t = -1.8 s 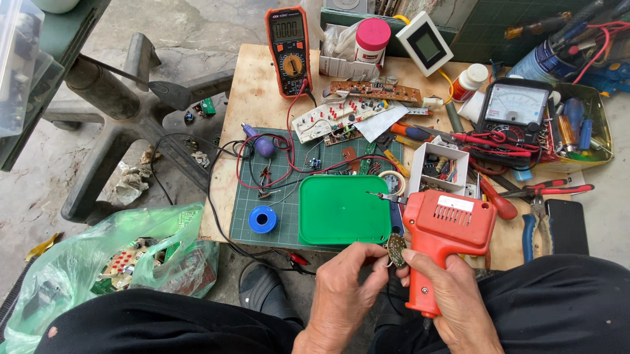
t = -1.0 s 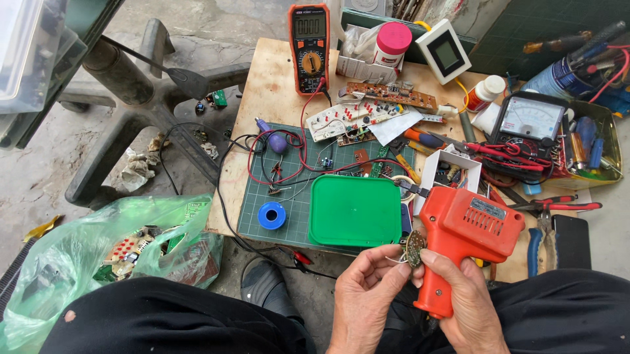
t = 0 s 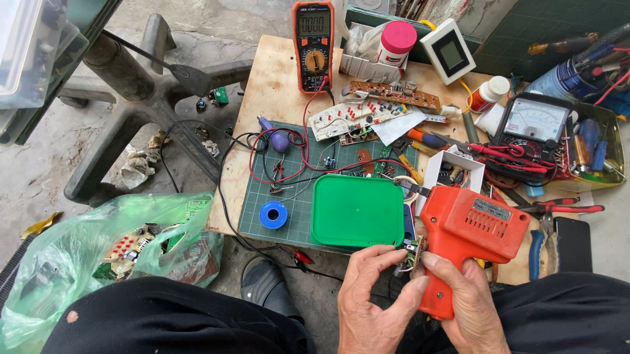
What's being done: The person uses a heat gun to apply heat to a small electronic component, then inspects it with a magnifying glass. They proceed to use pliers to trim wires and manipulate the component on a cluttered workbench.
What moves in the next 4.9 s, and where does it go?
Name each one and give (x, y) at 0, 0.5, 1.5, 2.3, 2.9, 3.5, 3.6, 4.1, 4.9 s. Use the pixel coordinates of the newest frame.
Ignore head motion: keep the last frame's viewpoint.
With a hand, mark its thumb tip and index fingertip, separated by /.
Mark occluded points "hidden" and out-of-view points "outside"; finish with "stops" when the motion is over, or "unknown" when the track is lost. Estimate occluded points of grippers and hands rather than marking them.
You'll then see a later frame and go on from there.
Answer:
orange soldering gun: (467, 235) (465, 234) (465, 234) (455, 236) (455, 236) (454, 237) (470, 251) (454, 276) (443, 271)
small round circuit board: (414, 256) (409, 251) (412, 253) (405, 251) (405, 250) (373, 232) (369, 225) (367, 215) (363, 212)
left hand: (420, 276)/(406, 253) (409, 269)/(397, 254) (411, 270)/(403, 260) (405, 267)/(398, 261) (406, 268)/(401, 256) (372, 241)/(366, 238) (363, 232)/(360, 230) (351, 218)/(365, 211) (348, 213)/(363, 207)
right hand: (428, 256)/(426, 235) (418, 256)/(415, 234) (431, 247)/(417, 228) (418, 247)/(413, 235) (417, 245)/(416, 234) (419, 245)/(412, 239) (430, 258)/(418, 249) (410, 287)/(414, 286) (403, 282)/(402, 294)

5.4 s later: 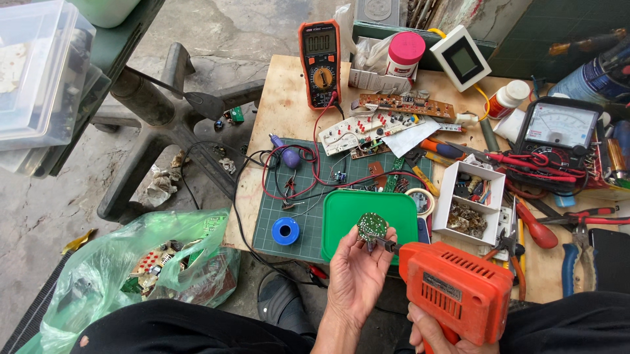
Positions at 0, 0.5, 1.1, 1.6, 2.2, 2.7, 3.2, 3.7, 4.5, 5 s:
orange soldering gun: (456, 291) (457, 294) (457, 294) (457, 294) (456, 295) (457, 296) (459, 295) (459, 296) (470, 296) (487, 291)
left hand: (356, 229)/(371, 222) (358, 229)/(371, 225) (359, 229)/(371, 225) (360, 229)/(372, 225) (361, 229)/(371, 225) (361, 229)/(372, 225) (361, 228)/(371, 227) (361, 228)/(372, 226) (362, 227)/(372, 226) (379, 234)/(369, 232)
right hand: (414, 303)/(415, 305) (414, 306)/(415, 301) (416, 307)/(419, 291) (416, 307)/(420, 303) (416, 311)/(427, 280) (416, 308)/(426, 290) (417, 307)/(425, 297) (417, 307)/(425, 283) (429, 302)/(423, 308) (444, 295)/(429, 305)

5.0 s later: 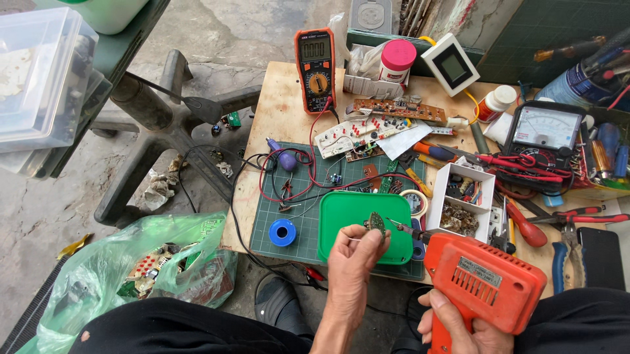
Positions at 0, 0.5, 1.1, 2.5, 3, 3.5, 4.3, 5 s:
orange soldering gun: (478, 285) (480, 282) (479, 285) (457, 289) (458, 289) (458, 289) (481, 275) (439, 264)
small round circuit board: (376, 225) (370, 228) (373, 224) (370, 227) (371, 226) (372, 226) (364, 224) (355, 223)
left hand: (374, 233)/(364, 231) (381, 240)/(367, 234) (366, 229)/(364, 227) (355, 225)/(363, 224) (355, 225)/(364, 224) (355, 225)/(365, 223) (357, 224)/(359, 228) (326, 219)/(327, 220)
right hand: (437, 290)/(424, 300) (439, 287)/(422, 301) (438, 291)/(422, 306) (419, 299)/(412, 310) (420, 299)/(409, 301) (420, 298)/(411, 305) (439, 277)/(420, 288) (411, 271)/(395, 287)

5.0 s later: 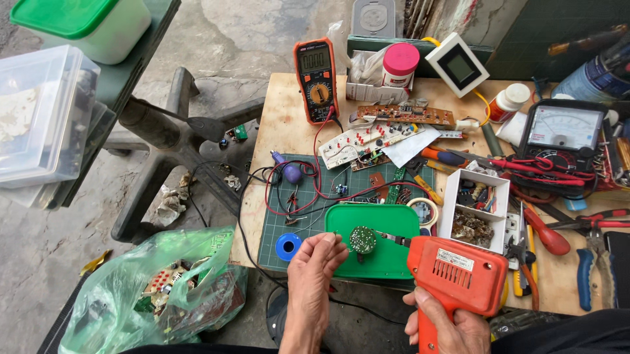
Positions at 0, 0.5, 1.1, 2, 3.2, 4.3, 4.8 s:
orange soldering gun: (453, 280) (452, 265) (445, 256) (502, 217) (510, 177) stops
blue-handled magnifying glass: (423, 219) (423, 219) (423, 219) (423, 219) (424, 231) (462, 83) (445, 93)
left hand: (332, 236)/(333, 236) (339, 238)/(339, 241) (348, 242)/(347, 231) (351, 240)/(339, 227) (349, 247)/(345, 236) (356, 152)/(354, 138) (394, 119)/(390, 108)
right hand: (422, 290)/(406, 306) (425, 254)/(409, 263) (427, 248)/(406, 258) (475, 206)/(462, 234) (429, 211)/(422, 201) (436, 95)/(426, 75) (416, 114)/(417, 129)

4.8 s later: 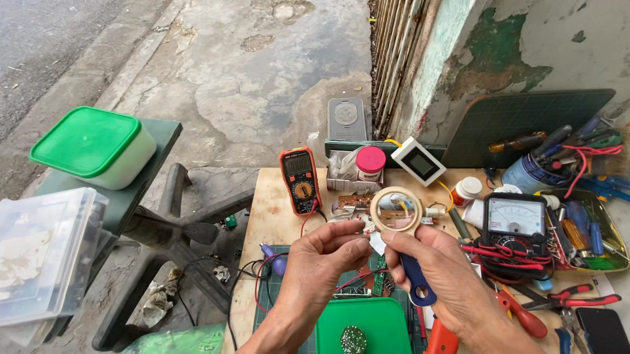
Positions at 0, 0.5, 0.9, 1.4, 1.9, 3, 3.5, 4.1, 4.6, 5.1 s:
blue-handled magnifying glass: (403, 233) (374, 236) (366, 236) (379, 233) (380, 240) (361, 270) (356, 272) stops
tiny green electronic component: hidden (346, 245) (347, 247) (353, 249) stops
left hand: (367, 242)/(364, 227) (342, 252)/(337, 223) (348, 255)/(339, 222) (364, 257)/(367, 264) (361, 256)/(364, 266) (354, 244)/(363, 246) (351, 244)/(363, 250) (353, 252)/(361, 251) stops
right hand: (385, 235)/(388, 246) (365, 240)/(358, 246) (353, 244)/(354, 245) (363, 244)/(367, 244) (371, 245)/(367, 245) (367, 268)/(347, 259) (365, 276)/(345, 258) (366, 276)/(352, 257) stops

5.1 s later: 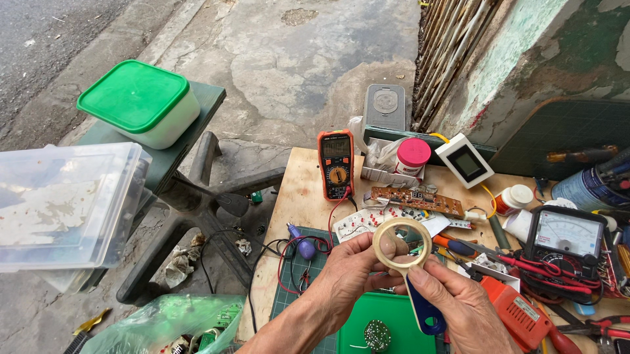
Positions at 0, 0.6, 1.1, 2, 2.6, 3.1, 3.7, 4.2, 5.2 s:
small round circuit board: (377, 334) (377, 334) (377, 334) (377, 334) (355, 308) (327, 332) (348, 329) (372, 340) (389, 347)
blue-handled magnifying glass: (409, 267) (411, 267) (411, 268) (590, 286) outside (450, 322) (431, 313) (427, 321) (427, 321)
left hand: (402, 243)/(402, 245) (405, 245)/(404, 246) (398, 242)/(399, 251) (396, 295)/(373, 300) (376, 314)/(342, 293) (333, 320)/(328, 310) (336, 335)/(340, 311) (358, 345)/(368, 323) (375, 352)/(384, 333)
right hand: (410, 273)/(392, 253) (411, 273)/(391, 255) (413, 268)/(392, 254) (598, 287)/(571, 310) outside (451, 351)/(449, 331) (427, 335)/(442, 312) (398, 353)/(391, 335) (415, 343)/(407, 340)

